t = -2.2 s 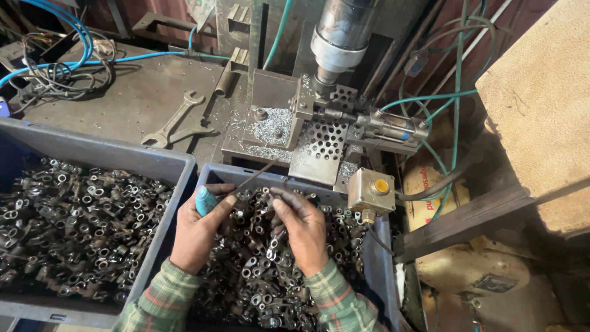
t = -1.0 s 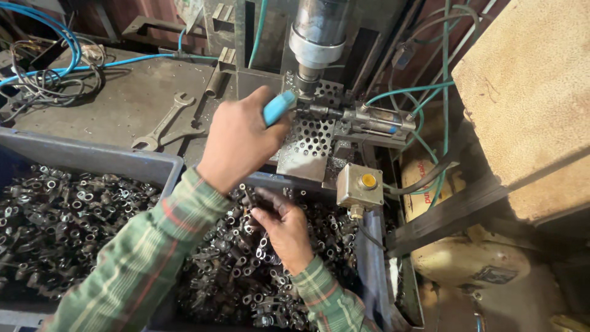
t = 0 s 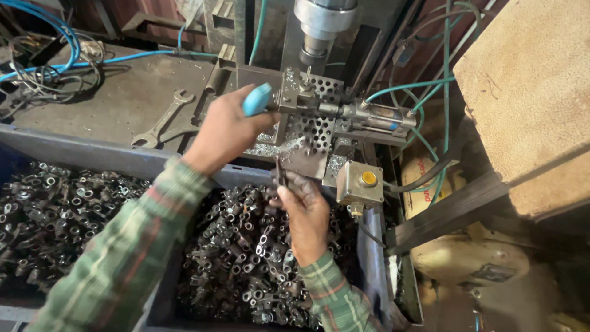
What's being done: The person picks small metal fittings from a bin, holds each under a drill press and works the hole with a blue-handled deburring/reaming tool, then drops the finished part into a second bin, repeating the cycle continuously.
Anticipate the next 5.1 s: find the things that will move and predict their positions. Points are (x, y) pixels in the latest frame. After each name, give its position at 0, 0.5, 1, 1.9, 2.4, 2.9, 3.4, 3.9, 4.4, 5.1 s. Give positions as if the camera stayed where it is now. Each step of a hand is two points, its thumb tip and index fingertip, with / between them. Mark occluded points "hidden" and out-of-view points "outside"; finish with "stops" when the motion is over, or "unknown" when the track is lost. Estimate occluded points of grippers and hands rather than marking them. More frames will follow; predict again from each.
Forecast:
blue-handled deburring tool: (260, 100) (99, 222) (117, 242) (117, 246) (119, 249) (114, 246) (113, 243) (76, 212) (239, 195) (252, 190)
small metal fitting: (279, 175) (294, 166) (314, 123) (309, 105) stops
left hand: (273, 117)/(265, 106) (102, 235)/(101, 221) (105, 261)/(123, 244) (104, 262)/(123, 244) (108, 259)/(122, 242) (99, 256)/(117, 239) (95, 257)/(116, 237) (97, 231)/(92, 218) (249, 227)/(247, 217) (261, 213)/(265, 193)
right hand: (282, 190)/(283, 173) (298, 174)/(300, 158) (328, 127)/(327, 112) (320, 101)/(325, 106) (316, 102)/(311, 105) (343, 178)/(357, 168) (335, 194)/(362, 176) (305, 199)/(322, 179) (281, 219)/(286, 182) (302, 199)/(293, 191)

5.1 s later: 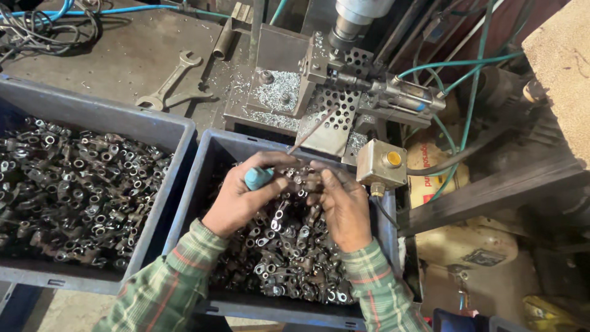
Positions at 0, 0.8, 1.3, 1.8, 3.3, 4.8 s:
blue-handled deburring tool: (278, 161) (274, 162) (281, 163) (279, 161) (341, 49) (209, 133)
small metal fitting: (302, 180) (305, 177) (315, 179) (312, 179) (312, 172) (311, 163)
left hand: (286, 186)/(292, 166) (282, 176)/(285, 153) (284, 178)/(288, 159) (283, 175)/(286, 157) (335, 64)/(326, 53) (216, 143)/(206, 138)
right hand: (327, 174)/(315, 166) (321, 186)/(309, 168) (329, 182)/(315, 169) (326, 179)/(317, 168) (316, 184)/(314, 167) (318, 181)/(315, 169)

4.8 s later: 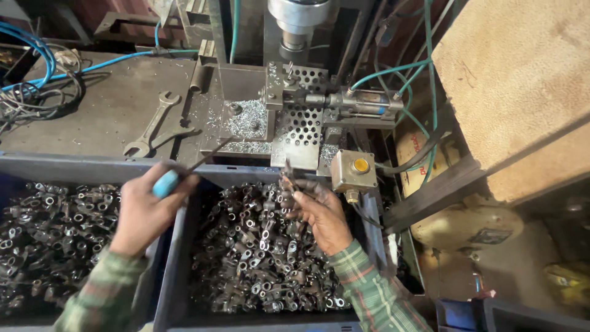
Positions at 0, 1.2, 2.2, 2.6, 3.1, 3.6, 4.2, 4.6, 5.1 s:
blue-handled deburring tool: (186, 172) (149, 206) stops
small metal fitting: (289, 180) (297, 125) hidden hidden hidden hidden hidden hidden hidden
small metal fitting: hidden hidden (273, 201) (288, 190) (257, 245) (263, 186) (301, 145) (301, 144) hidden
left hand: (194, 180)/(185, 176) (156, 228)/(155, 215) (158, 227)/(155, 213) (160, 226)/(155, 215) (157, 229)/(152, 218) (158, 228)/(157, 212) (161, 225)/(158, 206) (161, 224)/(159, 212) (157, 227)/(156, 213)
right hand: (298, 195)/(294, 185) (298, 118)/(298, 109) (269, 207)/(270, 182) (295, 171)/(287, 165) (254, 255)/(242, 242) (266, 198)/(256, 182) (310, 157)/(306, 130) (309, 155)/(309, 128) (255, 193)/(269, 171)

